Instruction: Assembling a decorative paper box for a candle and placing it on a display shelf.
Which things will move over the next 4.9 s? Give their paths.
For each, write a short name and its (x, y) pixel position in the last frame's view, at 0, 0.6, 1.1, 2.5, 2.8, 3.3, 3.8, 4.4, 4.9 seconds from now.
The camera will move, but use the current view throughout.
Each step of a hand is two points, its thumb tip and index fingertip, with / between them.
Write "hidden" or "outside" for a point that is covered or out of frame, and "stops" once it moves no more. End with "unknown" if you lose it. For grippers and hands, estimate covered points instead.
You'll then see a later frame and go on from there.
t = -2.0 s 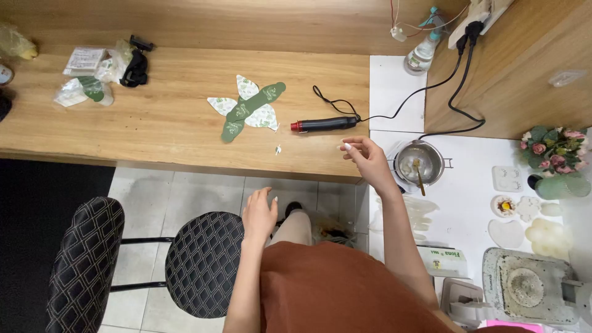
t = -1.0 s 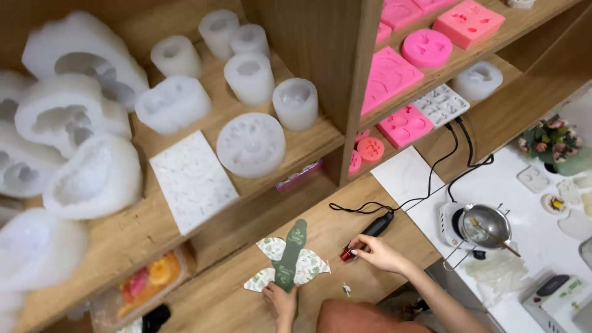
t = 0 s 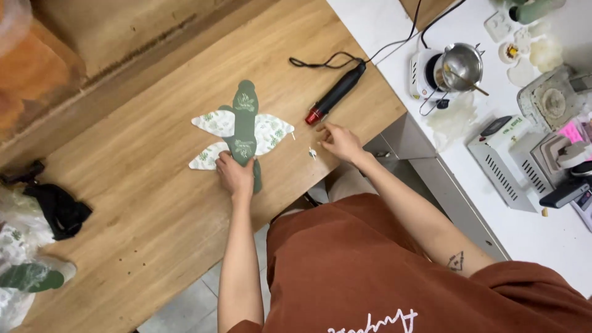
green and white paper box template: (244, 127) (231, 151) (238, 150) (244, 150) (245, 149) (247, 151) (255, 152) (224, 157) (320, 117)
small white paper strip: (293, 135) (291, 128) (293, 124) (293, 134) (303, 140) (312, 143) (321, 146) (321, 146) hidden
left hand: (255, 161)/(230, 156) (241, 183)/(221, 183) (247, 183)/(228, 184) (258, 179)/(233, 182) (263, 175)/(236, 182) (262, 176)/(238, 179) (261, 182)/(254, 178) (247, 199)/(260, 182) (379, 250)/(345, 209)
right hand: (320, 142)/(319, 129) (293, 136)/(287, 121) (296, 127)/(291, 111) (303, 140)/(289, 128) (313, 153)/(302, 135) (326, 159)/(320, 138) (290, 135)/(286, 120) (270, 147)/(259, 146) (356, 107)/(342, 102)

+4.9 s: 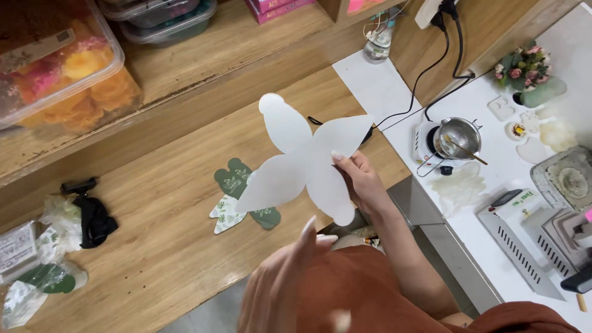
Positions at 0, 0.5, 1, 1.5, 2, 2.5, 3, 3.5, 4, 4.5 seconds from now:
green and white paper box template: (308, 159) (307, 154) (289, 171) (297, 166) (281, 175) (296, 173) (301, 169) (305, 167) (305, 169) (307, 172)
right hand: (338, 154)/(329, 151) (341, 148)/(334, 139) (320, 161)/(314, 149) (324, 161)/(319, 143) (290, 199)/(288, 154) (340, 153)/(332, 136) (334, 160)/(324, 143) (346, 152)/(334, 142) (349, 149)/(337, 145) (356, 146)/(340, 143)

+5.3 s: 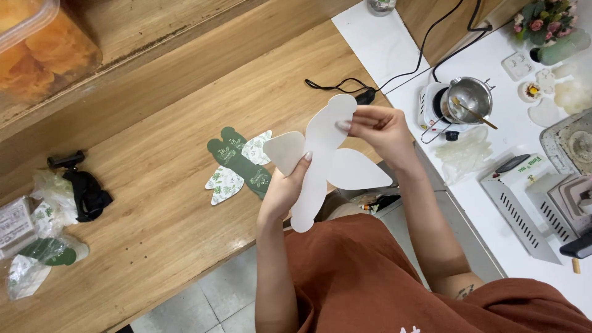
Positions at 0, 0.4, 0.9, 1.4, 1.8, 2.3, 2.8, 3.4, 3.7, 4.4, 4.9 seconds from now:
green and white paper box template: (319, 162) (300, 165) (299, 155) (301, 156) (309, 158) (310, 161) (314, 163) (319, 163) (312, 162) (287, 158) (287, 155)
left hand: (308, 153)/(315, 154) (291, 156)/(306, 134) (286, 146)/(283, 124) (287, 146)/(276, 121) (299, 149)/(288, 124) (302, 152)/(290, 125) (311, 154)/(310, 127) (322, 167)/(326, 155) (313, 165)/(307, 137) (293, 162)/(287, 141) (298, 167)/(297, 149)
right hand: (346, 127)/(343, 108) (326, 170)/(310, 155) (314, 194)/(311, 153) (318, 188)/(317, 164) (325, 179)/(324, 175) (330, 173)/(334, 174) (325, 186)/(331, 178) (320, 188)/(314, 129) (314, 184)/(311, 124) (307, 170)/(304, 157) (312, 170)/(307, 163)

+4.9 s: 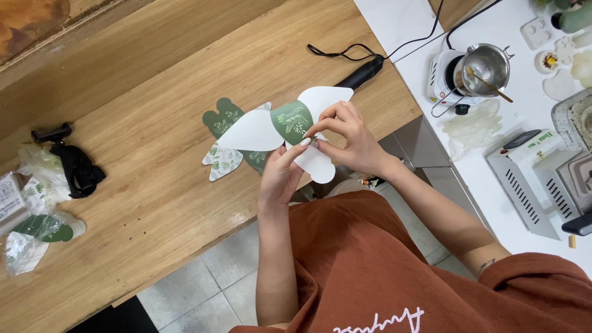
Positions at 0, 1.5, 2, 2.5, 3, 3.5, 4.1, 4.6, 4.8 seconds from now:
green and white paper box template: (290, 129) (291, 129) (288, 129) (289, 133) (271, 130) (275, 123) (336, 134) (357, 165) (351, 171)
left hand: (301, 143)/(300, 122) (301, 147)/(299, 130) (292, 142)/(293, 126) (286, 140)/(296, 132) (259, 137)/(274, 122) (277, 136)/(283, 125) (324, 161)/(321, 144) (346, 110)/(342, 88) (324, 114)/(324, 97)
right hand: (317, 146)/(311, 138) (308, 142)/(308, 138) (307, 145)/(305, 142) (320, 132)/(317, 129) (327, 142)/(329, 138) (310, 156)/(320, 127) (357, 113)/(360, 106) (365, 101)/(354, 97) (350, 107)/(336, 101)

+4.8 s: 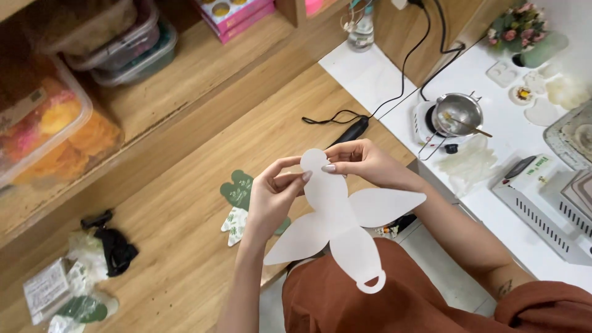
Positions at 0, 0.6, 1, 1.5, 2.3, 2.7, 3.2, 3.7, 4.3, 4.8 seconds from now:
green and white paper box template: (339, 220) (327, 220) (327, 222) (326, 225) (322, 227) (322, 228) (322, 233) (310, 238) (311, 243) (309, 255)
left hand: (306, 176)/(306, 162) (296, 183)/(298, 170) (293, 187)/(300, 177) (295, 192)/(299, 181) (293, 189)/(296, 181) (289, 187)/(293, 184) (284, 186)/(290, 187) (286, 190)/(288, 191) (309, 200)/(301, 189) (314, 212)/(313, 201)
right hand: (328, 167)/(318, 163) (315, 174)/(307, 169) (316, 174)/(311, 175) (312, 185)/(308, 182) (308, 188)/(302, 182) (304, 189)/(300, 178) (298, 190)/(295, 183) (301, 194)/(304, 189) (306, 193)/(297, 183) (301, 179)/(297, 175)

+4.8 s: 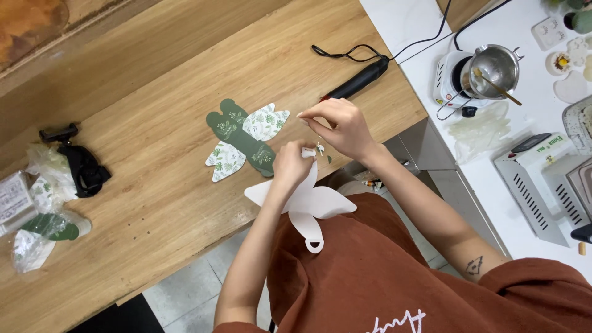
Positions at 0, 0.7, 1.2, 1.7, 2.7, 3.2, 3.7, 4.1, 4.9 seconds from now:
green and white paper box template: (300, 201) (307, 172) (309, 178) (307, 179) (291, 137) (303, 143) (304, 143) (306, 145) (320, 150)
left hand: (312, 157)/(312, 145) (298, 141)/(287, 116) (297, 143)/(293, 130) (301, 140)/(301, 134) (238, 109)/(241, 101) (284, 127)/(254, 86) (247, 181)/(278, 98) (333, 160)/(302, 132) (352, 161)/(317, 137)
right hand: (307, 120)/(304, 114) (320, 122)/(307, 105) (303, 147)/(294, 132) (306, 144)/(303, 136) (356, 141)/(347, 106) (334, 154)/(324, 144) (331, 134)/(332, 139) (334, 124)/(328, 120) (356, 90)/(355, 55)

